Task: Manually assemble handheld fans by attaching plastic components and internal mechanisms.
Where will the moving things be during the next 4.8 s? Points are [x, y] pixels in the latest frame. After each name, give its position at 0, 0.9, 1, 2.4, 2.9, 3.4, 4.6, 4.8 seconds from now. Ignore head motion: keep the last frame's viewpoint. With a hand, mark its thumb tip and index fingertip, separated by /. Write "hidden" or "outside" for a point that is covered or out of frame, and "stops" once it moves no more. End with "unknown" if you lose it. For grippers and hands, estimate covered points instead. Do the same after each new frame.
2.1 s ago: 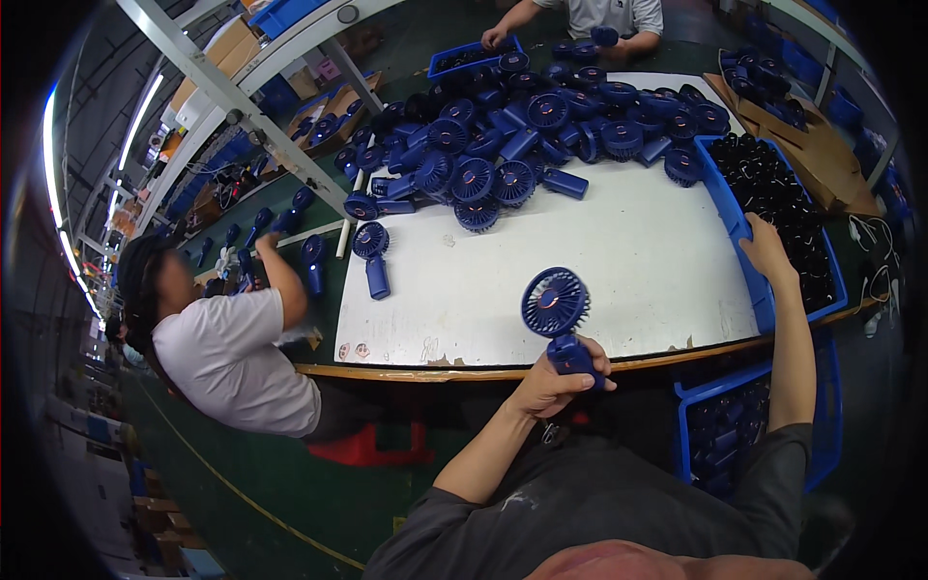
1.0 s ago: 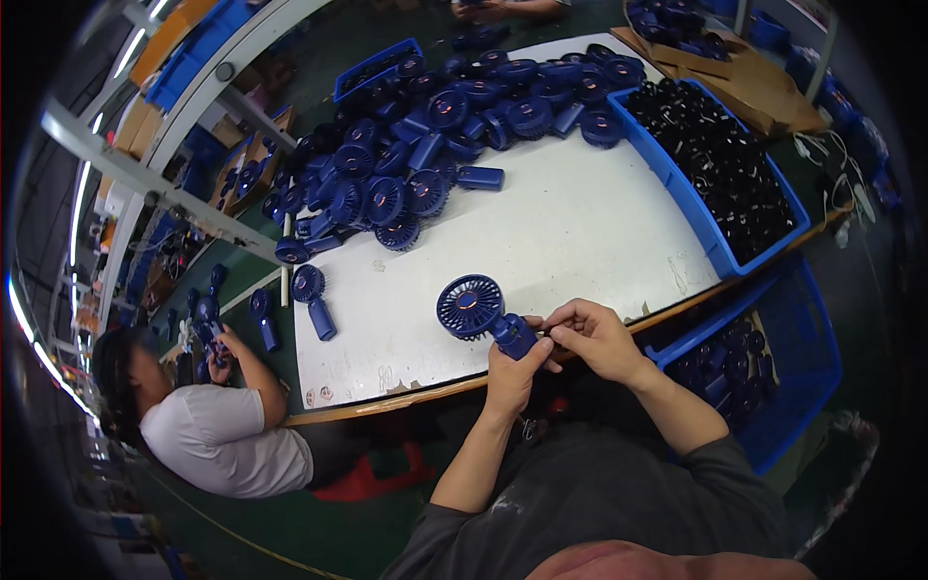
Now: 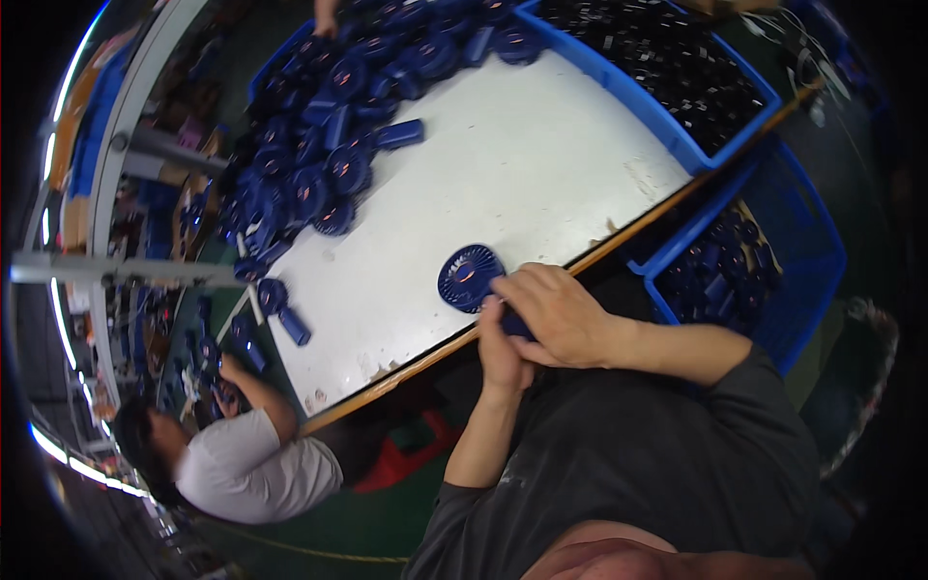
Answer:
blue handheld fan: [281, 309] [312, 301] [330, 302] [452, 285] [454, 284] [471, 297] hidden hidden
blue handheld fan: [276, 206] [276, 206] [276, 206] [276, 206] [276, 206] [276, 206] [257, 225] [457, 265]
left hand: [498, 297]/[522, 279] [344, 298]/[333, 296] [359, 299]/[352, 291] [522, 302]/[514, 269] [520, 297]/[510, 277] [481, 291]/[509, 270] [266, 220]/[262, 209] [377, 266]/[421, 235]
right hand: [516, 334]/[501, 286] [647, 286]/[648, 264] [626, 295]/[626, 267] [616, 84]/[602, 77] [522, 292]/[515, 278] [512, 320]/[478, 288] [667, 284]/[669, 260] [565, 294]/[557, 243]

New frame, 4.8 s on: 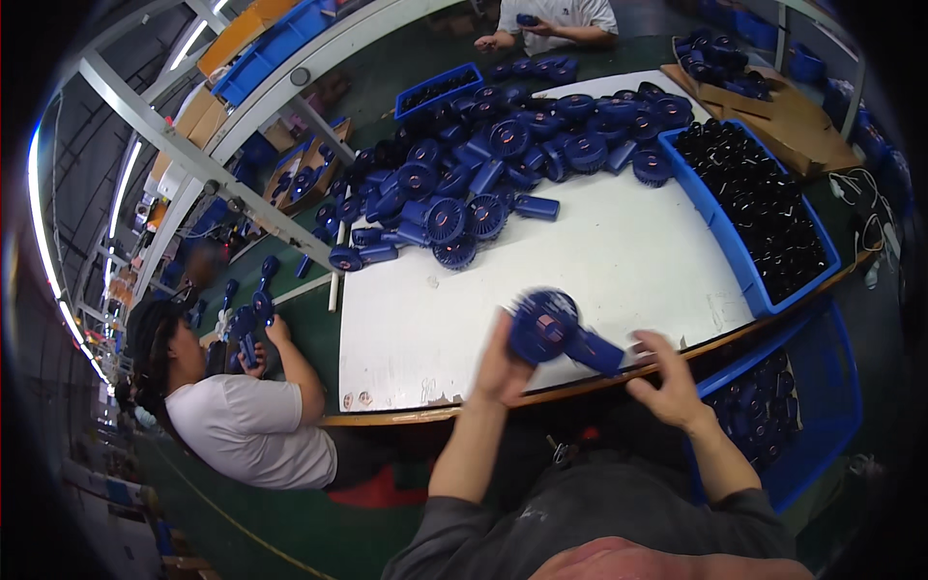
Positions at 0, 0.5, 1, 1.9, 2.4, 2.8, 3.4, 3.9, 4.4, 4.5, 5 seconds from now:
blue handheld fan: [561, 332] [614, 349] [650, 375] [646, 379] [642, 378] [645, 379] [642, 379] [643, 377] [633, 373] [633, 372] [672, 329]
left hand: [493, 308]/[536, 298] [486, 55]/[450, 21] outside outside outside outside outside outside outside outside [602, 141]/[589, 110]
right hand: [632, 385]/[639, 342] [617, 384]/[615, 387] [647, 407]/[645, 407] [641, 413]/[640, 415] [640, 412]/[638, 413] [642, 412]/[639, 416] [640, 412]/[637, 416] [642, 409]/[639, 413] [633, 407]/[631, 409] [634, 406]/[632, 408] [660, 370]/[661, 363]

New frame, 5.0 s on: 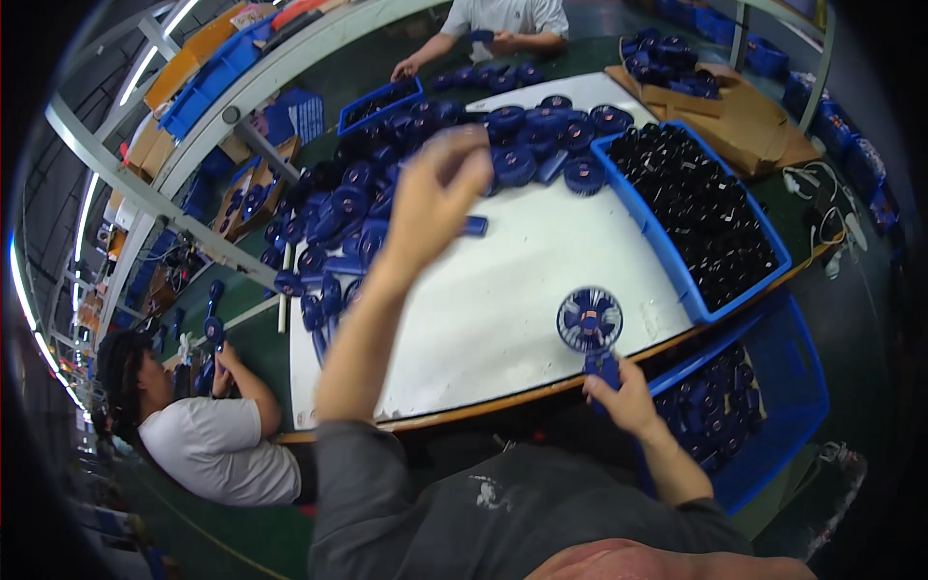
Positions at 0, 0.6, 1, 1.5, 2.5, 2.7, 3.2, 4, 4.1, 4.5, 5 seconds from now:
blue handheld fan: [596, 341] [485, 377] [455, 388] [460, 375] [478, 371] [473, 369] [489, 380] [707, 380] [716, 390] hidden hidden
blue handheld fan: [348, 326] [348, 326] [348, 326] [348, 326] [348, 326] [348, 326] [348, 326] [348, 326] [351, 321] [403, 361] [499, 377]
small black plastic clip: hidden hidden hidden hidden [509, 386] [513, 386] [484, 383] hidden hidden hidden hidden
left hand: [491, 169]/[481, 137] [488, 390]/[529, 371] [498, 428]/[497, 402] [507, 407]/[503, 391] [509, 389]/[508, 372] [506, 391]/[506, 373] [484, 391]/[524, 387] [377, 338]/[342, 319] [366, 341]/[335, 323] [440, 377]/[421, 365] [476, 362]/[526, 364]
right hand: [583, 384]/[585, 375] [519, 408]/[535, 384] [669, 201]/[671, 193] [680, 195]/[681, 189] [526, 394]/[506, 367] [530, 394]/[508, 369] [504, 393]/[488, 370] [689, 399]/[703, 386] [703, 412]/[721, 401] [637, 410]/[642, 391] [504, 427]/[521, 403]

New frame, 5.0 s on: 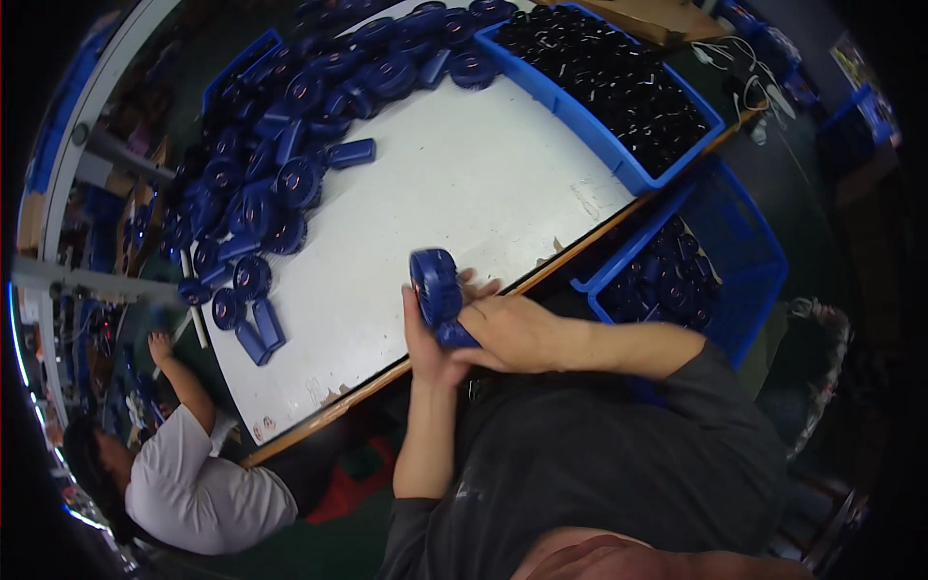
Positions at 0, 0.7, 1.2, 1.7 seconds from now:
blue handheld fan: [442, 302] [406, 304] [416, 301] [415, 282]
left hand: [411, 292]/[469, 278] [470, 318]/[455, 288] [471, 310]/[457, 286] [474, 294]/[460, 272]
right hand: [466, 358]/[475, 325] [582, 84]/[577, 80] [584, 88]/[589, 85] [589, 88]/[590, 83]

